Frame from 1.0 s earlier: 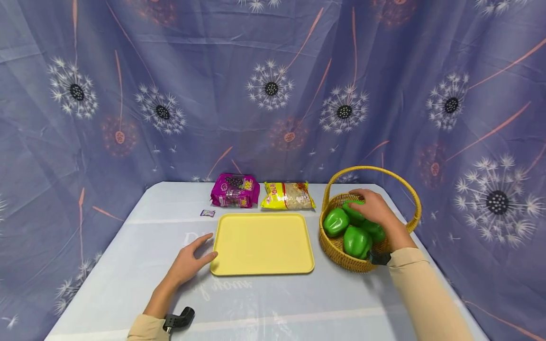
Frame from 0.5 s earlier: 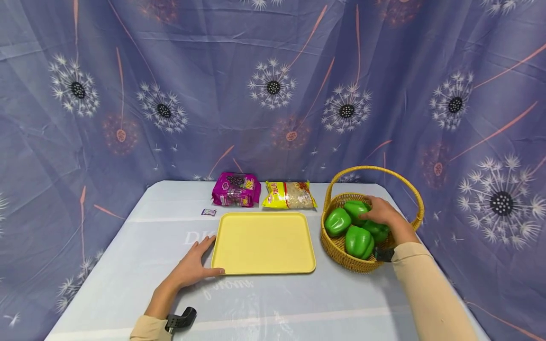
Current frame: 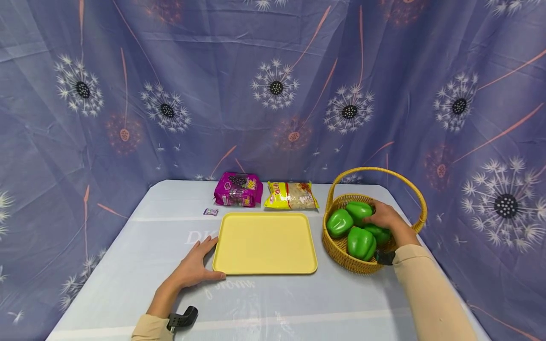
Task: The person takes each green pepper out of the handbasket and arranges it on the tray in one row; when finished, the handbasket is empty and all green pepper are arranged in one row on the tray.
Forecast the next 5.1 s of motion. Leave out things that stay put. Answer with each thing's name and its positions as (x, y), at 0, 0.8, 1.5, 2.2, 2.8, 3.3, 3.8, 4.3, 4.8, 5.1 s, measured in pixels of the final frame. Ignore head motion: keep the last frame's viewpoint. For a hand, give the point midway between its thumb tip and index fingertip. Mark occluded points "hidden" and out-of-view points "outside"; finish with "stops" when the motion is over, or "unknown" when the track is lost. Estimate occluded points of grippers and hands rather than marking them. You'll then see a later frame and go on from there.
green bell pepper: (359, 212) (358, 211) (361, 211) (356, 208) (352, 205) (355, 204) (350, 203) (333, 205) (315, 207) (306, 204)
right hand: (366, 212) (367, 208) (364, 203) (361, 199) (356, 196) (356, 198) (351, 197) (334, 201) (316, 202) (306, 200)

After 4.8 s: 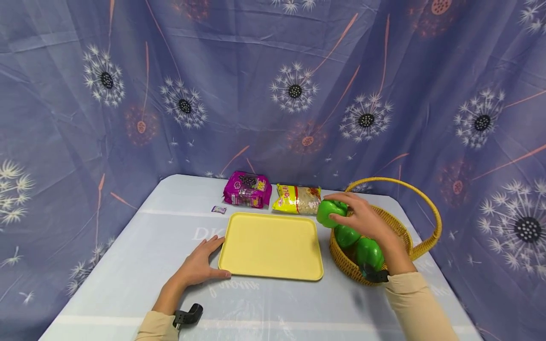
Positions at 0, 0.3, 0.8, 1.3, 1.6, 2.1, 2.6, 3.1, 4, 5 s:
green bell pepper: (331, 213) (321, 210) (305, 204) (295, 204) (284, 205) (265, 209) (250, 210) (243, 209) (239, 211) (238, 212)
right hand: (329, 209) (318, 206) (308, 200) (296, 200) (286, 202) (267, 206) (252, 207) (244, 207) (240, 211) (249, 205)

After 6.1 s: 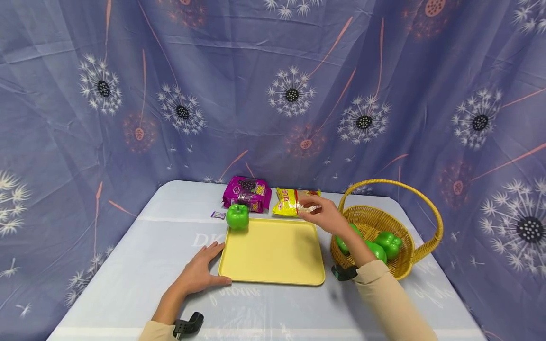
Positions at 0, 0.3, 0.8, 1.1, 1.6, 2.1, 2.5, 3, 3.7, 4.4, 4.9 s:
green bell pepper: (345, 242) (345, 242) (345, 242) (345, 242) (347, 237) (347, 237) (349, 235) (352, 228) (345, 229) (320, 221) (306, 220)
right hand: (301, 210) (323, 215) (345, 218) (349, 223) (349, 230) (348, 231) (350, 227) (351, 221) (342, 225) (317, 219) (300, 217)

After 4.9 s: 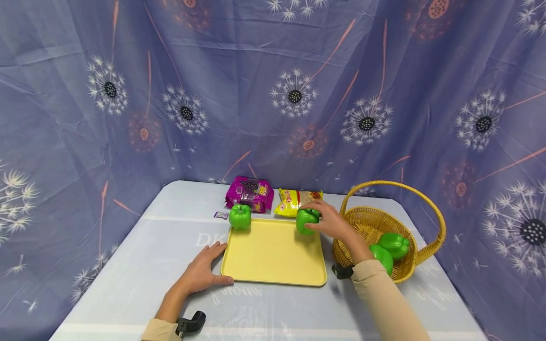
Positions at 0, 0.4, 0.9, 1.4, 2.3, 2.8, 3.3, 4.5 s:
green bell pepper: (308, 221) (294, 219) (284, 215) (271, 213) (261, 216) stops
right hand: (302, 218) (290, 216) (281, 213) (269, 211) (260, 214) (261, 214) (270, 209) (318, 210)

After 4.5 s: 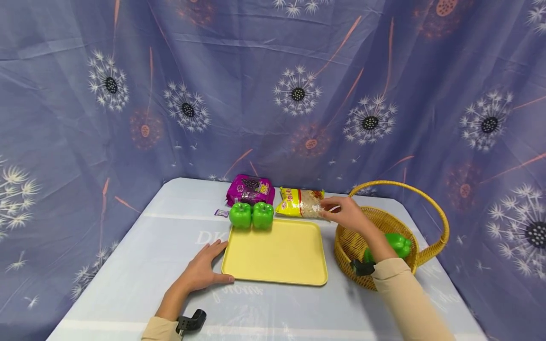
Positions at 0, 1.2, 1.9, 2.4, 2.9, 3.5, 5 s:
green bell pepper: (398, 245) (398, 245) (398, 245) (394, 246) (390, 246) (378, 231) (360, 224)
right hand: (320, 210) (364, 219) (380, 242) unknown

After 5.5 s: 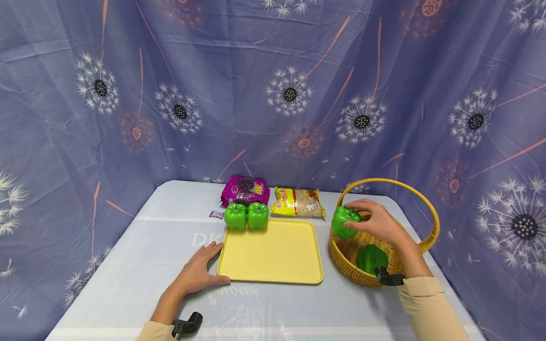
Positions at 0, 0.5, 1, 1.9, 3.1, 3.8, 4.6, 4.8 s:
green bell pepper: (346, 223) (332, 221) (318, 218) (296, 215) (280, 216) stops
right hand: (347, 217) (334, 218) (320, 214) (295, 211) (278, 213) (279, 213) (305, 207) (313, 208)

